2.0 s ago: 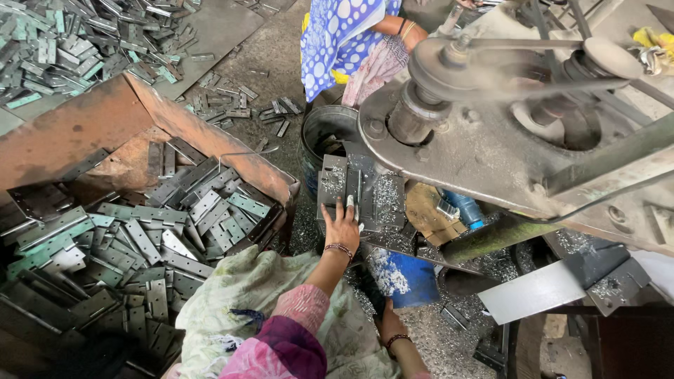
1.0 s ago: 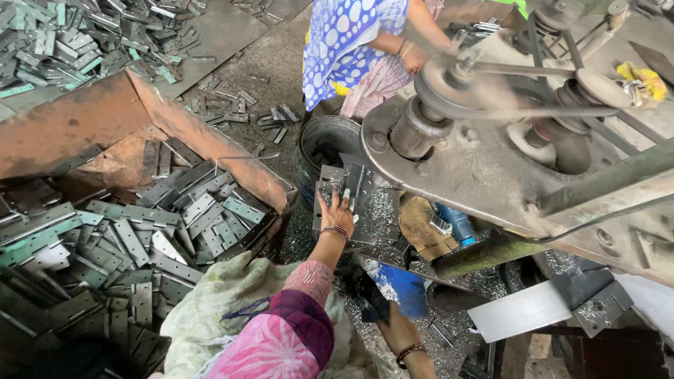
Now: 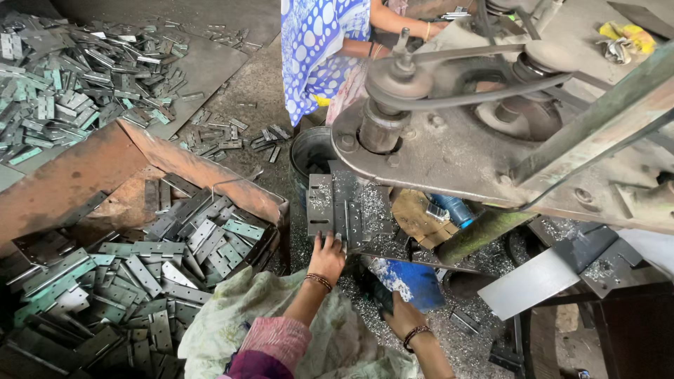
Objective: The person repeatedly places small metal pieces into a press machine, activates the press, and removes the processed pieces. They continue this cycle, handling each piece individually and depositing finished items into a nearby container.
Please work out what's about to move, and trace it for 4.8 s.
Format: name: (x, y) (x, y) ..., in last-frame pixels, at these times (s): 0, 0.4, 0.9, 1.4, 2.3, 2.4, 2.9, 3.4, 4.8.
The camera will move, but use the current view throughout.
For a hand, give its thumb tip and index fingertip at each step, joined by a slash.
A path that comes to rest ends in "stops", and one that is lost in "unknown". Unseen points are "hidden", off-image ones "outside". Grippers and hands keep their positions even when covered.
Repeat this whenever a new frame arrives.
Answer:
steel hinge: (347, 220) (343, 221) (377, 219) (348, 220) (346, 208) (343, 206) (344, 198) (344, 197) (347, 183)
black wrapped press lever handle: (376, 290) (375, 289) (377, 301) (377, 301) (370, 295) (369, 289) (366, 292) (366, 305) (376, 292)
left hand: (342, 254)/(343, 239) (347, 251)/(346, 246) (350, 227)/(353, 223) (345, 251)/(342, 235) (343, 234)/(342, 224) (342, 229)/(340, 216) (343, 236)/(340, 225) (345, 228)/(342, 216) (240, 254)/(234, 248)
right hand: (388, 314)/(393, 301) (384, 300)/(394, 284) (400, 236)/(402, 229) (363, 258)/(360, 239) (386, 319)/(395, 292) (390, 321)/(397, 294) (386, 319)/(395, 291) (384, 327)/(391, 307) (401, 318)/(411, 298)

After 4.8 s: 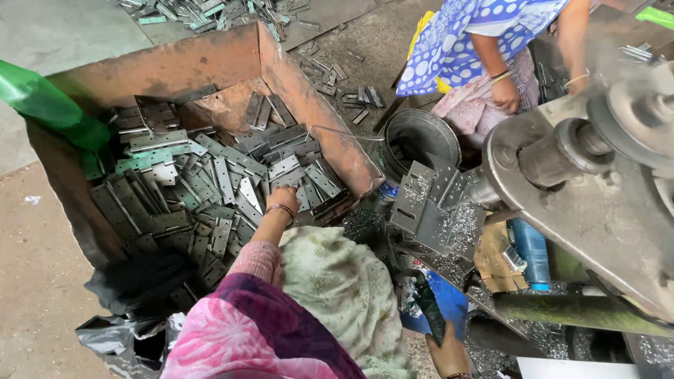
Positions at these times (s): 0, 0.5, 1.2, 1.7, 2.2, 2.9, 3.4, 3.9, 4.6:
steel hinge: hidden (319, 195) (368, 198) (418, 225) (424, 221) (429, 206) stops
black wrapped press lever handle: (429, 306) (426, 306) (424, 306) (429, 305) (430, 307) (415, 308) (421, 298) (415, 301) (411, 310)
left hand: (299, 202)/(294, 193) (319, 210)/(322, 202) (345, 204)/(338, 182) (409, 249)/(396, 222) (413, 257)/(415, 242) (416, 237)/(414, 228) stops
right hand: (426, 334)/(444, 320) (424, 336)/(441, 322) (417, 332)/(434, 320) (419, 327)/(435, 316) (419, 327)/(435, 315) (410, 330)/(427, 319) (418, 328)/(434, 318) (413, 329)/(428, 318) (406, 329)/(424, 318)

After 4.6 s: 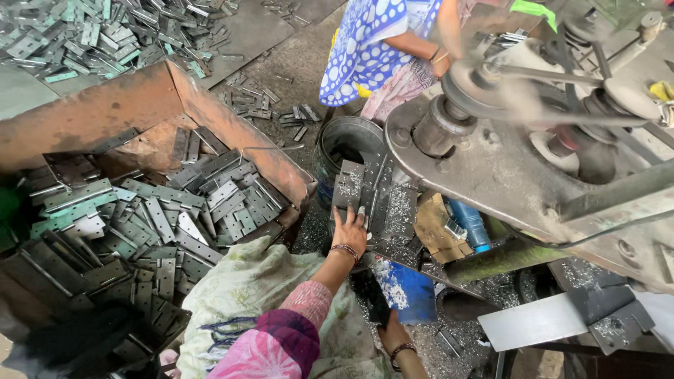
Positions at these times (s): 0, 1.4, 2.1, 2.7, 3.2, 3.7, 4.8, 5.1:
steel hinge: (373, 202) (377, 185) (377, 179) (368, 216) (390, 232) (370, 220) (369, 208) (369, 205)
black wrapped press lever handle: (374, 300) (376, 296) (373, 301) (379, 292) (389, 306) (389, 306) (379, 295) (373, 304)
left hand: (365, 231)/(361, 221) (364, 216)/(363, 208) (363, 205)/(363, 195) (351, 246)/(349, 238) (361, 234)/(361, 229) (347, 229)/(347, 218) (362, 231)/(358, 226) (363, 230)/(360, 223)
right hand: (376, 321)/(391, 305) (378, 314)/(393, 306) (372, 319)/(386, 301) (382, 315)/(393, 305) (402, 257)/(406, 250) (382, 250)/(384, 234) (380, 317)/(394, 305) (374, 320)/(390, 304)

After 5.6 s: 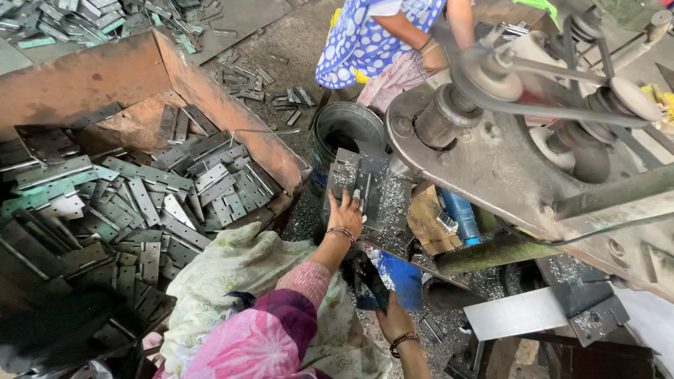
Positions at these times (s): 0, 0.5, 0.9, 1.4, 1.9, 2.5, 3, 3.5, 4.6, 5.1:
steel hinge: (368, 192) (368, 185) (370, 177) (371, 176) (375, 172) (373, 164) stops
steel hinge: (212, 177) (212, 177) (212, 177) (212, 177) (212, 177) (212, 177) (219, 175) (225, 194) (365, 202) (371, 200)
black wrapped press lever handle: (374, 283) (364, 287) (361, 292) (373, 286) (368, 297) (384, 291) (395, 294) (389, 295) (370, 284) (370, 281)
left hand: (358, 217)/(355, 208) (356, 220)/(353, 211) (360, 209)/(357, 200) (358, 208)/(358, 197) (362, 203)/(363, 191) (237, 207)/(232, 198) (255, 210)/(243, 191) (256, 238)/(260, 224) (357, 240)/(354, 210) (356, 229)/(361, 215)
right hand: (378, 313)/(391, 300) (365, 309)/(383, 290) (363, 313)/(379, 295) (378, 315)/(391, 301) (368, 316)/(384, 299) (383, 313)/(398, 293) (373, 297)/(391, 283) (376, 306)/(393, 292) (375, 313)/(388, 299) (373, 311)/(387, 297)

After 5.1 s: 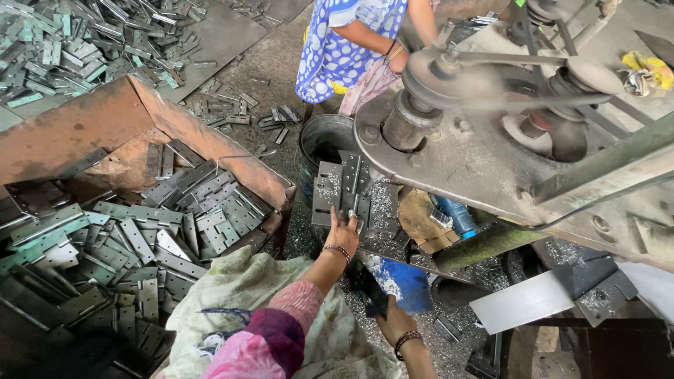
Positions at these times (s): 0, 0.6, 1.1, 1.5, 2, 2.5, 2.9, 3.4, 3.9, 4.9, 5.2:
steel hinge: (356, 210) (355, 199) (350, 193) (352, 199) (355, 185) (359, 184) (358, 182) (354, 209) (348, 222) (353, 215) (356, 212)
black wrapped press lever handle: (372, 290) (366, 299) (372, 290) (368, 304) (366, 301) (379, 292) (367, 303) (374, 293) stops
left hand: (351, 239)/(354, 224) (355, 233)/(355, 220) (351, 231)/(344, 225) (353, 227)/(349, 215) (356, 215)/(352, 204) (355, 215)/(353, 201) (353, 212)/(351, 199) (347, 243)/(345, 231) (351, 251)/(354, 243) (352, 247)/(346, 226) (352, 237)/(349, 223)
right hand: (378, 319)/(391, 304) (364, 321)/(380, 301) (381, 318)/(393, 304) (368, 324)/(382, 306) (371, 323)/(382, 309) (384, 319)/(396, 307) (366, 328)/(381, 306) (382, 318)/(393, 304) (381, 309)/(395, 295) (361, 254)/(364, 233) (380, 316)/(392, 295)

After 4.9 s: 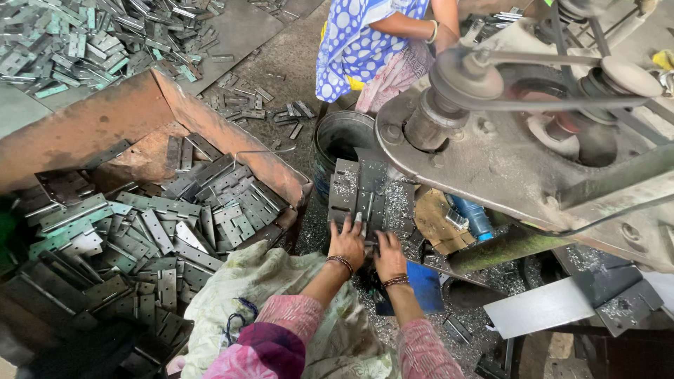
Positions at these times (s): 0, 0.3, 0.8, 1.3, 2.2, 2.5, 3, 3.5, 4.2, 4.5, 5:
steel hinge: (370, 212) (372, 209) (374, 208) (372, 196) (377, 186) (377, 178) stops
steel hinge: hidden hidden hidden hidden hidden hidden hidden hidden (250, 229) (243, 221) (316, 199)
black wrapped press lever handle: (381, 293) (386, 292) (381, 301) (378, 298) (389, 295) (378, 302) (390, 289) (400, 297) (401, 300) (395, 295) (385, 291)
left hand: (367, 244)/(361, 223) (367, 234)/(364, 220) (365, 233)/(361, 227) (363, 229)/(362, 217) (366, 217)/(365, 202) (368, 209)/(366, 202) (334, 203)/(331, 187) (211, 245)/(209, 238) (262, 235)/(261, 232) (248, 231)/(248, 226) (297, 203)/(283, 181)
right hand: (376, 251)/(379, 231) (393, 314)/(406, 294) (387, 321)/(399, 302) (382, 322)/(395, 306) (394, 320)/(406, 307) (381, 322)/(397, 302) (395, 315)/(408, 301) (403, 320)/(417, 303) (399, 322)/(412, 299) (397, 319)/(412, 301) (393, 317)/(405, 301)

